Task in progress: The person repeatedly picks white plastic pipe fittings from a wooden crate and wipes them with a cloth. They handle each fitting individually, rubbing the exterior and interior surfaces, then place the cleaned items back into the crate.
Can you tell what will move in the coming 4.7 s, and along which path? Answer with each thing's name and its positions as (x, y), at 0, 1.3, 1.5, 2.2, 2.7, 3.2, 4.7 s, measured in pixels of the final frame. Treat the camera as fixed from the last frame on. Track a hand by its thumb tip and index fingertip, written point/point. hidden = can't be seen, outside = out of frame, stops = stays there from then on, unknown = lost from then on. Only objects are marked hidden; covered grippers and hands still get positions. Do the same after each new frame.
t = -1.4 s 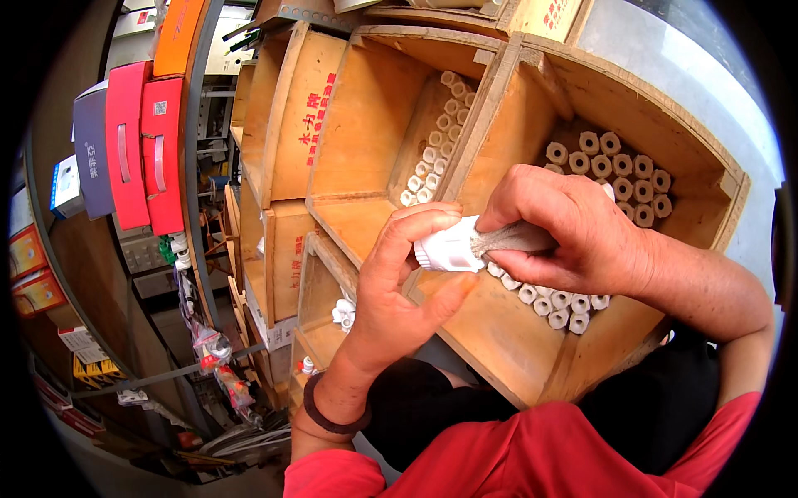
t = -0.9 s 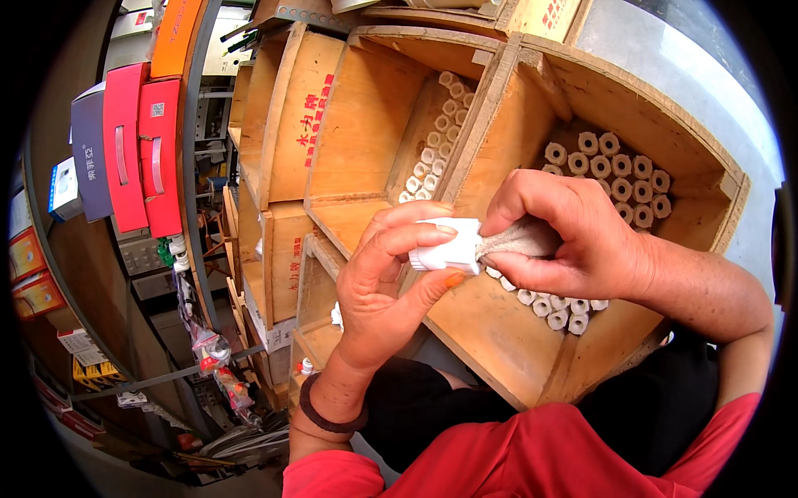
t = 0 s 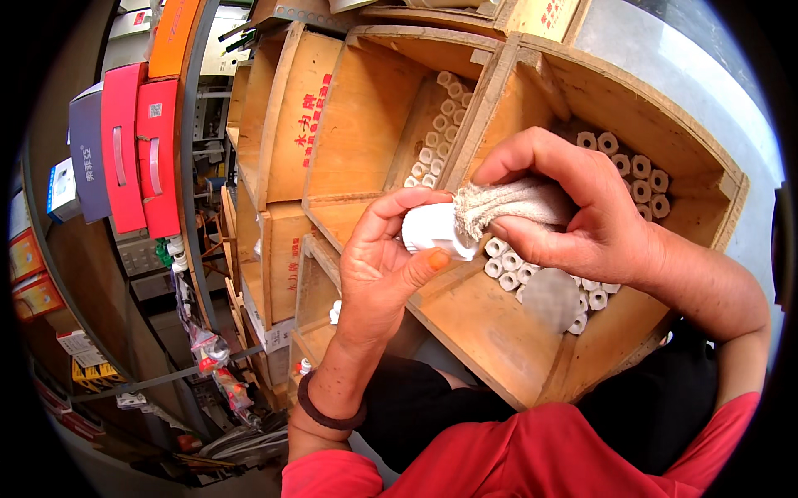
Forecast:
white plastic pipe fitting with metal thread: (438, 232) (428, 225) (418, 217) (436, 223) (441, 232) (453, 239) (439, 238)
beige wiping cloth: (509, 205) (510, 215) (510, 196) (504, 234) (508, 194) (508, 215) (514, 215)
left hand: (449, 256)/(426, 191) (438, 257)/(408, 194) (416, 247)/(396, 189) (446, 250)/(425, 193) (445, 257)/(425, 199) (447, 252)/(446, 200) (452, 272)/(418, 223)
right hand: (503, 225)/(495, 181) (503, 232)/(493, 194) (506, 217)/(502, 177) (505, 257)/(490, 217) (507, 221)/(499, 179) (509, 230)/(495, 189) (491, 244)/(490, 204)

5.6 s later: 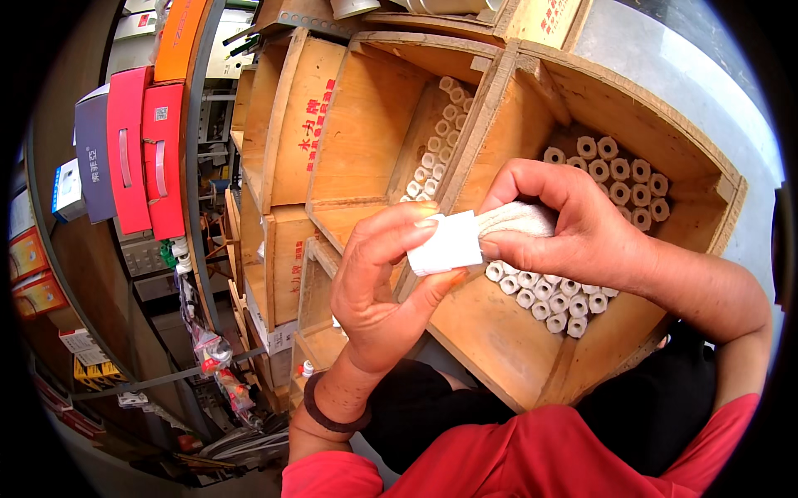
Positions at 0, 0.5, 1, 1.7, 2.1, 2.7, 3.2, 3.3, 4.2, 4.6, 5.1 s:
white plastic pipe fitting with metal thread: (445, 243) (436, 233) (444, 239) (411, 233) (415, 243) (431, 240) (430, 236) (441, 242) (441, 243) (421, 224) (445, 242)
beige wiping cloth: (515, 222) (503, 233) (513, 221) (505, 192) (502, 205) (499, 205) (507, 193) (497, 215) (502, 217) (476, 281) (509, 192)
left hand: (460, 271)/(425, 228) (432, 246)/(428, 202) (461, 270)/(426, 212) (402, 258)/(406, 194) (420, 273)/(410, 204) (430, 267)/(427, 201) (450, 265)/(418, 196) (459, 271)/(429, 202) (457, 274)/(433, 201) (451, 263)/(414, 185) (458, 275)/(426, 205)
right hand: (489, 252)/(492, 226) (496, 261)/(487, 211) (491, 245)/(497, 219) (508, 212)/(495, 174) (507, 227)/(488, 185) (507, 225)/(488, 186) (512, 212)/(493, 174) (509, 230)/(487, 197) (513, 233)/(495, 198) (509, 281)/(485, 260) (509, 213)/(502, 172)

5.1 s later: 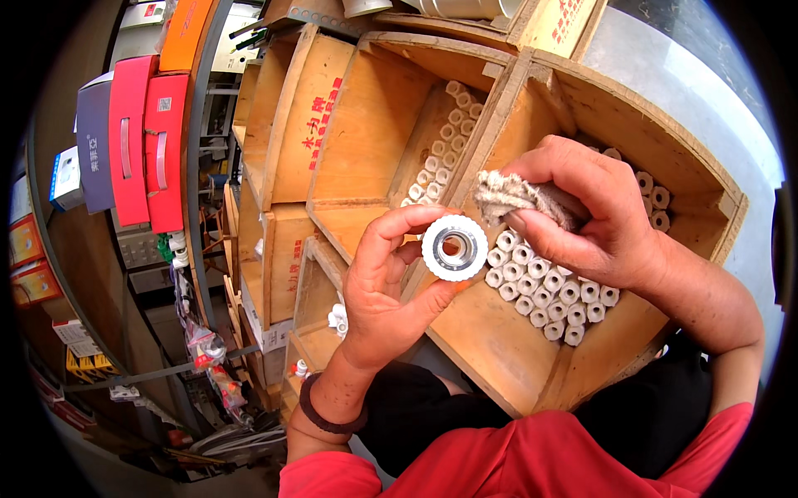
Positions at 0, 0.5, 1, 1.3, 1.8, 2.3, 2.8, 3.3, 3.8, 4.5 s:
white plastic pipe fitting with metal thread: (454, 248) (447, 242) (448, 238) (465, 250) (453, 234) (469, 259) (456, 244) (461, 246) (448, 243) (444, 235)
beige wiping cloth: (521, 200) (524, 205) (520, 245) (524, 198) (514, 254) (513, 222) (505, 251) (526, 207) (524, 187) (518, 195)
left hand: (464, 281)/(436, 210) (456, 277)/(423, 213) (460, 273)/(428, 209) (468, 280)/(449, 219) (466, 273)/(441, 206) (475, 292)/(458, 222) (471, 279)/(451, 216) (468, 285)/(446, 212) (460, 284)/(435, 207) (438, 259)/(422, 192)
right hand: (520, 222)/(515, 180) (522, 227)/(513, 188) (525, 264)/(503, 224) (524, 225)/(512, 179) (519, 270)/(501, 235) (513, 250)/(499, 199) (517, 265)/(493, 233) (528, 228)/(513, 188) (522, 212)/(512, 172) (518, 224)/(505, 183)

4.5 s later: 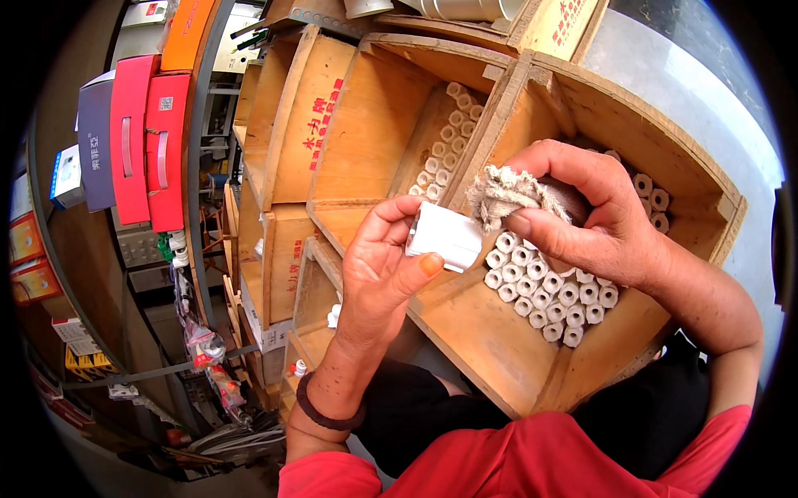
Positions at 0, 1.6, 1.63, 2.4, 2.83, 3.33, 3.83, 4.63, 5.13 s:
white plastic pipe fitting with metal thread: (444, 237) (438, 277) (438, 277) (436, 271) (439, 272) (445, 272) (447, 273) (451, 239) (450, 232)
beige wiping cloth: (519, 197) (484, 236) (484, 236) (486, 237) (481, 245) (478, 247) (494, 246) (516, 212) (528, 192)
left hand: (439, 260)/(422, 193) (478, 269)/(464, 242) (478, 270)/(464, 242) (477, 260)/(465, 231) (479, 262)/(467, 234) (487, 260)/(476, 222) (468, 237)/(469, 213) (443, 251)/(460, 202) (436, 252)/(449, 196)
right hand: (518, 226)/(506, 185) (505, 249)/(482, 224) (505, 249)/(481, 222) (505, 249)/(488, 215) (511, 242)/(499, 224) (510, 248)/(498, 229) (497, 276)/(477, 219) (515, 228)/(508, 194) (528, 213)/(519, 179)

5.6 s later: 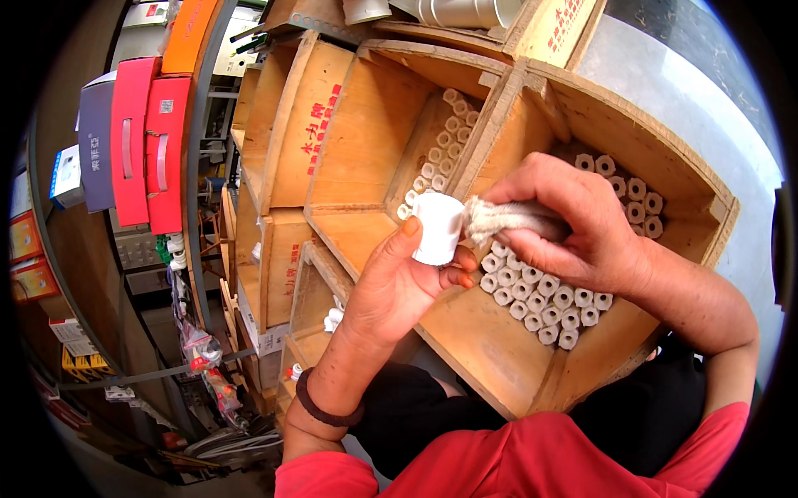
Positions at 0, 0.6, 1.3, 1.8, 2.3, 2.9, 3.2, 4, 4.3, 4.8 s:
white plastic pipe fitting with metal thread: (436, 229) (451, 231) (458, 246) (424, 244) (482, 334) (486, 418) (505, 438) (480, 318) (431, 309) (385, 332)
beige wiping cloth: (509, 220) (523, 196) (506, 214) (521, 174) (580, 75) (608, 61) (607, 56) (599, 68) (593, 61) (591, 54)
left hand: (404, 218)/(446, 204) (461, 246)/(459, 212) (464, 263)/(455, 218) (444, 271)/(422, 214) (480, 356)/(491, 304) (479, 420)/(491, 392) (489, 433)/(513, 409) (489, 352)/(495, 298) (441, 333)/(453, 276) (354, 338)/(411, 289)
right hand: (511, 237)/(502, 200) (521, 218)/(511, 179) (519, 220)/(502, 185) (527, 185)/(516, 153) (589, 81)/(580, 59) (613, 59)/(606, 50) (610, 56)/(604, 50) (594, 58)/(593, 57) (592, 50)/(589, 52) (591, 50)/(588, 51)

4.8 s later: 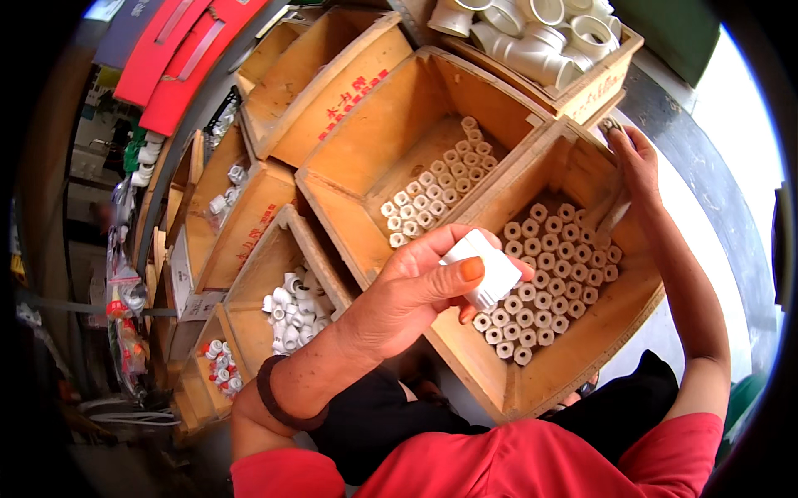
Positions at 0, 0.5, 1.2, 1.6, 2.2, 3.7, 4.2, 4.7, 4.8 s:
white plastic pipe fitting with metal thread: (481, 268) (464, 263) (454, 252) (437, 235) (454, 274) (441, 236) (474, 283) (435, 230) (441, 237)
beige wiping cloth: (611, 132) (610, 133) (532, 216) (499, 272) (511, 269) (478, 286) (517, 250) (518, 251) (528, 230)
left hand: (473, 260)/(499, 238) (437, 249)/(470, 225) (414, 237)/(455, 216) (383, 222)/(437, 200) (426, 274)/(467, 219) (419, 252)/(419, 210) (468, 316)/(460, 240) (423, 264)/(412, 199) (443, 269)/(425, 206)
right hand: (614, 129)/(608, 129) (612, 129)/(607, 128) (522, 237)/(526, 191) (506, 282)/(501, 251) (520, 283)/(510, 236) (507, 284)/(496, 260) (529, 262)/(509, 220) (521, 269)/(509, 243) (531, 260)/(518, 219)

